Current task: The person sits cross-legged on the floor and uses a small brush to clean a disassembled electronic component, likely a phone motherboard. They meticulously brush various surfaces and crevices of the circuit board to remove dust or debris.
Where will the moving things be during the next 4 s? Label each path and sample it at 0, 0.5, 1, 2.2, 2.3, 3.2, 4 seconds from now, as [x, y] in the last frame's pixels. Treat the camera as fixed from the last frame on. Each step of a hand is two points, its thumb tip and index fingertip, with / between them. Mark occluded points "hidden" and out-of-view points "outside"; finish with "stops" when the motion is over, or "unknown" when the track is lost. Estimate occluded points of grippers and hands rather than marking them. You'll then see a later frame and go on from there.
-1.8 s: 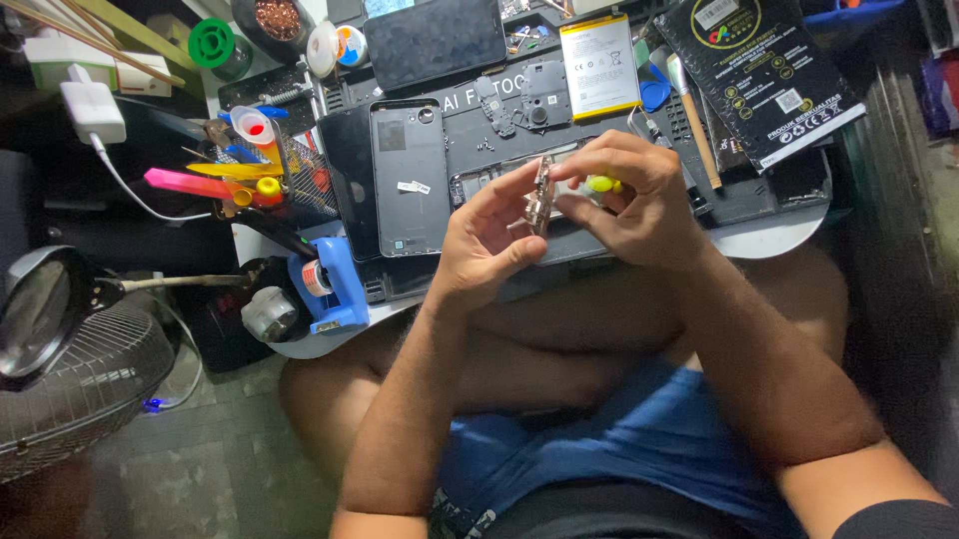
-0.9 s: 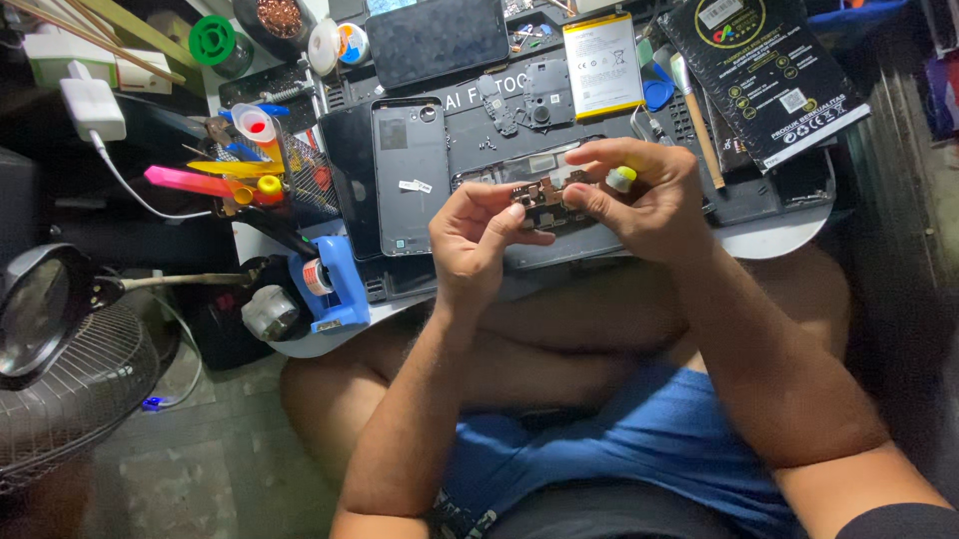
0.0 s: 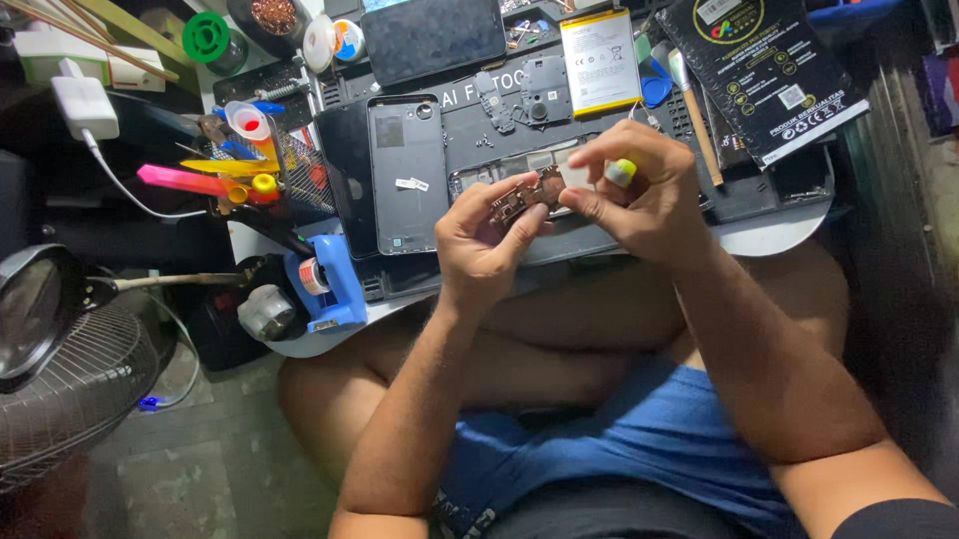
yellow-green toothbrush: [622, 172] [604, 185] [602, 190] [600, 192] [597, 196] [566, 182] [579, 174]
left hand: [543, 211]/[530, 175] [550, 216]/[530, 179] [545, 211]/[535, 185] [529, 209]/[526, 208] [527, 209]/[525, 209] [526, 201]/[498, 147] [516, 196]/[500, 156]
right hand: [558, 192]/[565, 160] [546, 199]/[548, 182] [548, 202]/[547, 188] [557, 210]/[549, 173] [553, 214]/[544, 180] [559, 170]/[554, 155] [565, 164]/[566, 154]

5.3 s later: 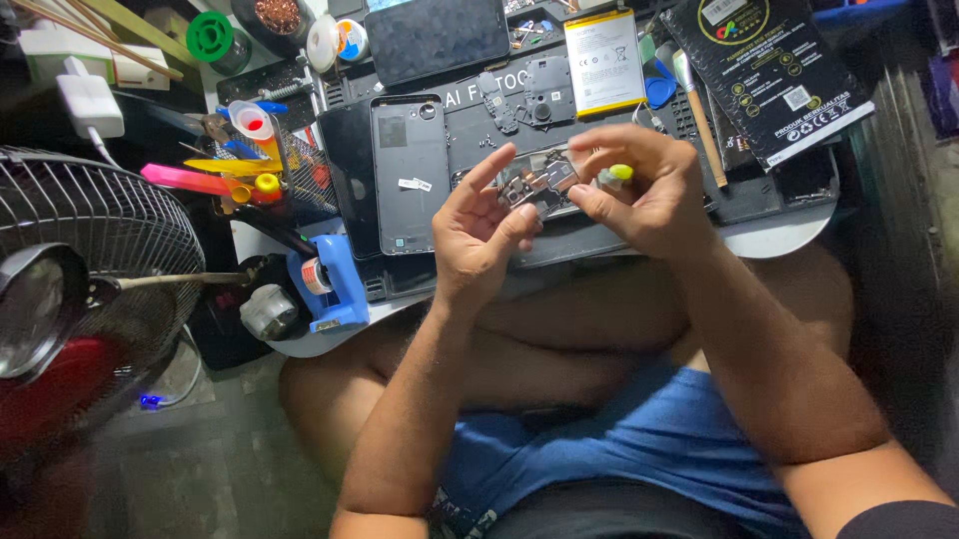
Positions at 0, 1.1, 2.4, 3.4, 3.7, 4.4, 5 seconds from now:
small phone motherboard: [539, 180] [543, 181] [545, 180] [552, 188] [554, 191] [555, 185] [559, 180]
left hand: [537, 214]/[507, 148] [534, 205]/[523, 165] [542, 210]/[524, 167] [536, 207]/[519, 157] [541, 217]/[531, 164] [532, 217]/[520, 153] [547, 225]/[535, 163]
right hand: [573, 186]/[568, 156] [566, 196]/[561, 150] [566, 191]/[563, 139] [567, 198]/[557, 165] [568, 192]/[566, 165] [562, 195]/[560, 146] [554, 199]/[563, 137]

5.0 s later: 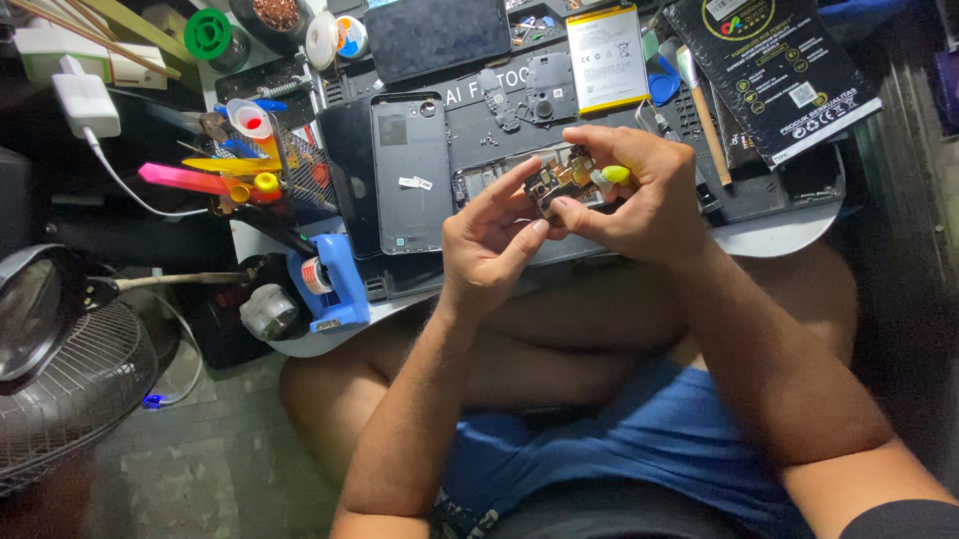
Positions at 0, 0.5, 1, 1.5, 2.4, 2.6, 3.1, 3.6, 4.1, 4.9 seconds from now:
small phone motherboard: [560, 178] [562, 179] [551, 184] [552, 206] [535, 190] [540, 191] [557, 197] [561, 202] [562, 203] [567, 214]
yellow-green toothbrush: [614, 175] [615, 170] [621, 172] [605, 184] [560, 206] [598, 170] [633, 224] [625, 221] [627, 211] [625, 201]
left hand: [549, 224]/[536, 161] [558, 226]/[544, 167] [543, 222]/[528, 173] [572, 254]/[539, 153] [556, 240]/[526, 151] [557, 240]/[528, 151] [578, 247]/[542, 148] [578, 248]/[547, 155] [578, 247]/[547, 154] [580, 258]/[560, 165]
right hand: [555, 198]/[564, 135] [553, 196]/[561, 133] [572, 176]/[572, 135] [560, 197]/[560, 130] [567, 187]/[558, 177] [586, 195]/[573, 162] [570, 203]/[565, 169] [570, 203]/[574, 161] [570, 207]/[571, 156] [567, 211]/[565, 163]

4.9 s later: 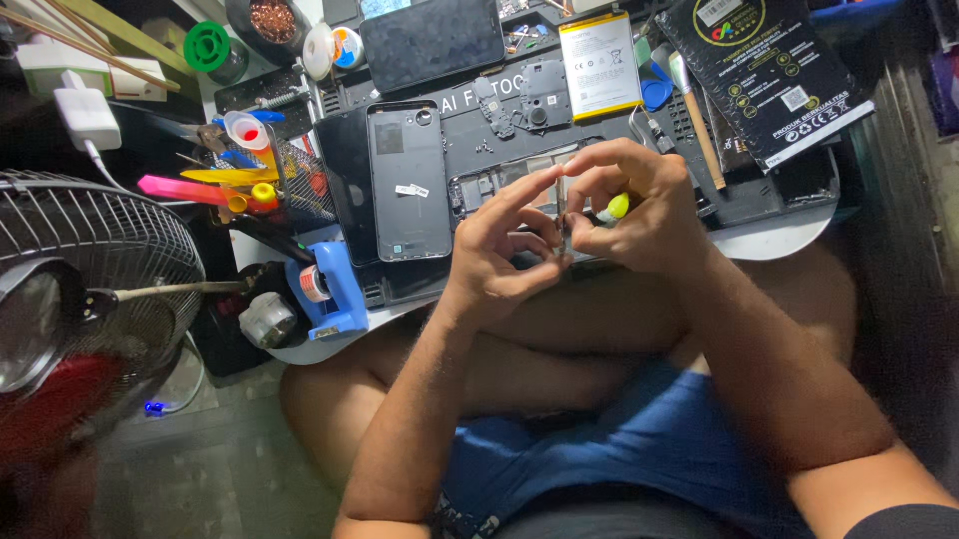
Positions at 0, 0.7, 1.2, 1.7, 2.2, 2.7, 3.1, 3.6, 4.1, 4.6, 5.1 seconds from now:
small phone motherboard: [562, 219] [558, 206] [564, 207] [567, 204] [566, 203] [567, 205] [555, 199] [524, 192] [509, 178] [509, 193] [506, 190]
yellow-green toothbrush: [619, 205] [617, 201] [632, 186] [640, 180] [630, 174] [625, 171] [623, 181] [625, 204] [554, 164] [531, 160] [523, 205]
left hand: [575, 262]/[554, 171] [574, 252]/[543, 160] [574, 255]/[547, 164] [576, 252]/[543, 160] [574, 254]/[542, 162] [574, 250]/[547, 166] [554, 221]/[536, 168] [519, 209]/[509, 168] [521, 212]/[483, 147] [539, 237]/[488, 140] [536, 240]/[490, 146]
right hand: [561, 216]/[559, 168] [560, 204]/[554, 156] [567, 208]/[564, 164] [573, 201]/[561, 163] [570, 201]/[559, 160] [573, 207]/[561, 173] [561, 209]/[548, 171] [563, 198]/[555, 163] [516, 175]/[498, 139] [533, 205]/[507, 110] [521, 202]/[521, 197]

